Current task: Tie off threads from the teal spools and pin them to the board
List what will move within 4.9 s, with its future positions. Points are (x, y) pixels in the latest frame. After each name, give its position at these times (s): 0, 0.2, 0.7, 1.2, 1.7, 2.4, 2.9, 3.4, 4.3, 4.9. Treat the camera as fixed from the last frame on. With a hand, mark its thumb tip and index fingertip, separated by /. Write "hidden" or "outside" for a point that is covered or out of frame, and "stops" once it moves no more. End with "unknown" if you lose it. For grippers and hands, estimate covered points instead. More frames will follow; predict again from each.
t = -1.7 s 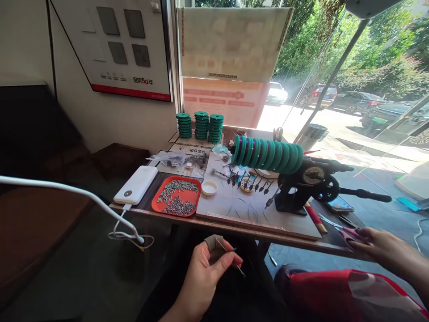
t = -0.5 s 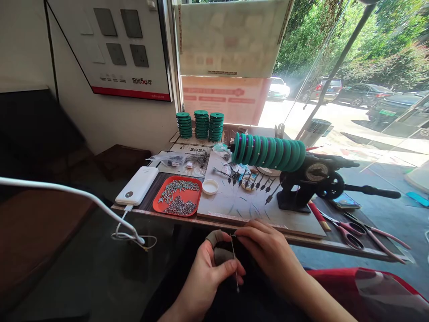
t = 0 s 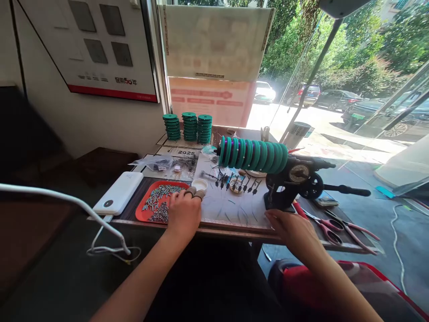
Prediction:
thin metal needle: (202, 218) (197, 204) stops
fine thread with blue tip: hidden hidden hidden (257, 208) (215, 259) (190, 265) (188, 268) (188, 277) (196, 274) (196, 268)
left hand: (199, 203)/(202, 203) (234, 227)/(238, 226) (244, 223)/(247, 215) (231, 267)/(228, 267) (179, 248)/(181, 248) (179, 211)/(180, 216) (169, 202)/(172, 204) (172, 253)/(166, 243) (176, 253)/(170, 241) (181, 251)/(175, 238)
right hand: (270, 216)/(267, 218) (266, 217)/(263, 217) (254, 193)/(256, 195) (254, 214)/(252, 209) (221, 252)/(226, 265) (200, 262)/(195, 273) (197, 266)/(192, 274) (198, 275)/(192, 281) (198, 271)/(201, 286) (198, 262)/(204, 278)

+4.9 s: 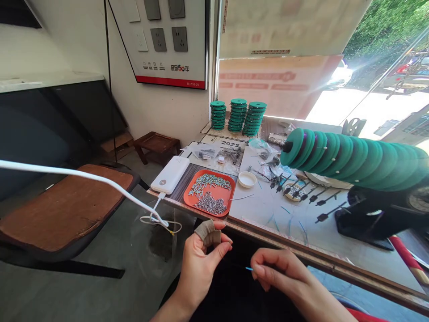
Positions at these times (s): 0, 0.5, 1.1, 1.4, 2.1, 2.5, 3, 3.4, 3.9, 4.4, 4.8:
fine thread with blue tip: (249, 268) (248, 251) (235, 252) (229, 252) (264, 223) (262, 223) (262, 223) (268, 224) (279, 226) (278, 225) (306, 231)
left hand: (230, 243)/(223, 227) (228, 243)/(220, 230) (225, 246)/(221, 235) (221, 251)/(220, 240) (230, 230)/(253, 216) (224, 235)/(247, 215) (228, 246)/(251, 220) (226, 244)/(252, 219) (226, 234)/(244, 217) (227, 233)/(241, 215) (292, 239)/(296, 233)
right hand: (254, 264)/(256, 280) (254, 256)/(253, 264) (242, 259)/(238, 265) (235, 256)/(232, 263) (273, 223)/(274, 230) (272, 224)/(276, 234) (273, 224)/(277, 236) (288, 225)/(294, 240) (327, 241)/(319, 248) (326, 244)/(316, 244) (321, 236)/(311, 241)

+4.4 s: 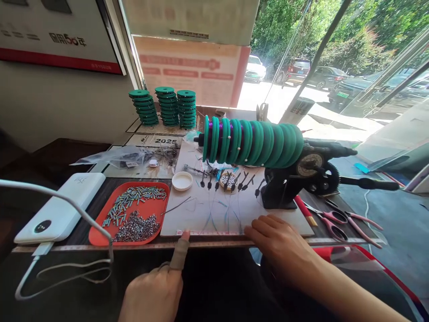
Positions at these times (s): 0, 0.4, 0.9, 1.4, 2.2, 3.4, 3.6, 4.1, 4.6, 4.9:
fine thread with blue tip: (217, 233) (231, 245) (231, 259) (227, 271) (225, 282) (229, 275) (223, 274) (216, 272) (217, 277) (218, 279)
left hand: (162, 270)/(180, 236) (218, 264)/(221, 253) (224, 260)/(224, 260) (228, 278)/(225, 278) (232, 295)/(211, 234) (221, 282)/(224, 291) (219, 282)/(220, 291) (222, 281)/(225, 281) (223, 289)/(229, 286) (222, 291)/(227, 295)
right hand: (256, 238)/(249, 241) (245, 245)/(238, 252) (236, 264)/(233, 269) (231, 272)/(232, 286) (223, 288)/(222, 287) (240, 271)/(235, 270) (229, 279)/(223, 276) (220, 277)/(218, 279) (219, 277)/(219, 282) (221, 277)/(218, 278)

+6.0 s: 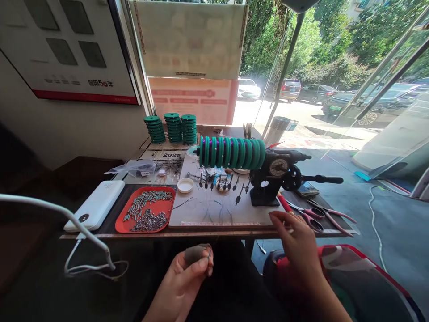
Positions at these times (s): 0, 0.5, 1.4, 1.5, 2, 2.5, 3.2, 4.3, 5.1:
fine thread with blue tip: (210, 254) (226, 253) (214, 261) (215, 263) (210, 249) (225, 274) (234, 276) (191, 234) (222, 279)
left hand: (210, 259)/(212, 262) (226, 259)/(227, 259) (217, 264)/(214, 270) (217, 267)/(214, 273) (208, 259)/(209, 259) (224, 280)/(220, 281) (233, 271)/(232, 271) (194, 247)/(202, 241) (224, 278)/(221, 274)
right hand: (271, 218)/(269, 217) (258, 271)/(258, 276) (222, 256)/(214, 240) (223, 257)/(214, 242) (220, 251)/(217, 246) (228, 270)/(220, 271) (242, 285)/(236, 286) (193, 228)/(191, 235) (229, 292)/(220, 288)

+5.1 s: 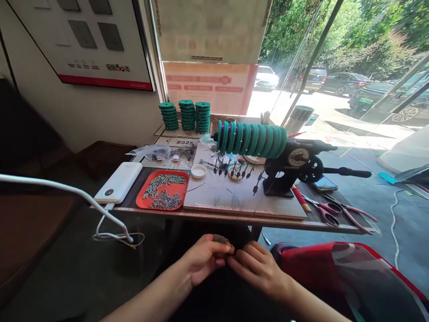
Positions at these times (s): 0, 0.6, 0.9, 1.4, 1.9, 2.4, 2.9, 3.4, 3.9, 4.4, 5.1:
fine thread with blue tip: (231, 253) (234, 254) (213, 243) (195, 211) (210, 232) (214, 238) (217, 246) (205, 232) (208, 235) (194, 210) (199, 221)
left hand: (234, 252)/(231, 249) (234, 251)/(233, 251) (216, 238)/(221, 244) (200, 227)/(207, 222) (214, 234)/(211, 236) (218, 243)/(213, 245) (220, 244)/(219, 241) (206, 236)/(214, 235) (209, 233)/(206, 230) (201, 232)/(209, 226) (200, 230)/(207, 226)
right hand: (238, 264)/(229, 261) (235, 268)/(236, 283) (215, 249)/(215, 261) (194, 204)/(196, 206) (218, 229)/(209, 234) (222, 237)/(219, 244) (224, 256)/(216, 256) (202, 232)/(203, 243) (215, 247)/(208, 244) (190, 210)/(194, 215) (195, 224)/(197, 233)

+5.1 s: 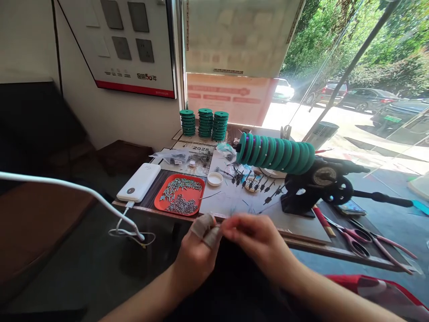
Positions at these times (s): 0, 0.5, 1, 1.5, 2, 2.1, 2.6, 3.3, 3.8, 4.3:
fine thread with blue tip: (221, 229) (225, 238) (215, 215) (225, 237) (207, 213) (222, 228) (217, 249) (223, 234) (206, 212) (226, 242)
left hand: (220, 239)/(227, 235) (228, 238)/(225, 232) (217, 239)/(227, 235) (226, 238)/(224, 229) (218, 233)/(225, 235) (223, 234)/(224, 236) (221, 238)/(225, 241) (224, 235)/(221, 232) (214, 234)/(224, 229) (228, 244)/(224, 239)
right hand: (220, 232)/(221, 241) (232, 258)/(226, 255) (213, 209)/(215, 219) (229, 255)/(222, 252) (212, 209)/(212, 214) (220, 222)/(216, 225) (221, 253)/(216, 264) (227, 253)/(220, 253) (203, 206)/(208, 210) (229, 258)/(222, 256)

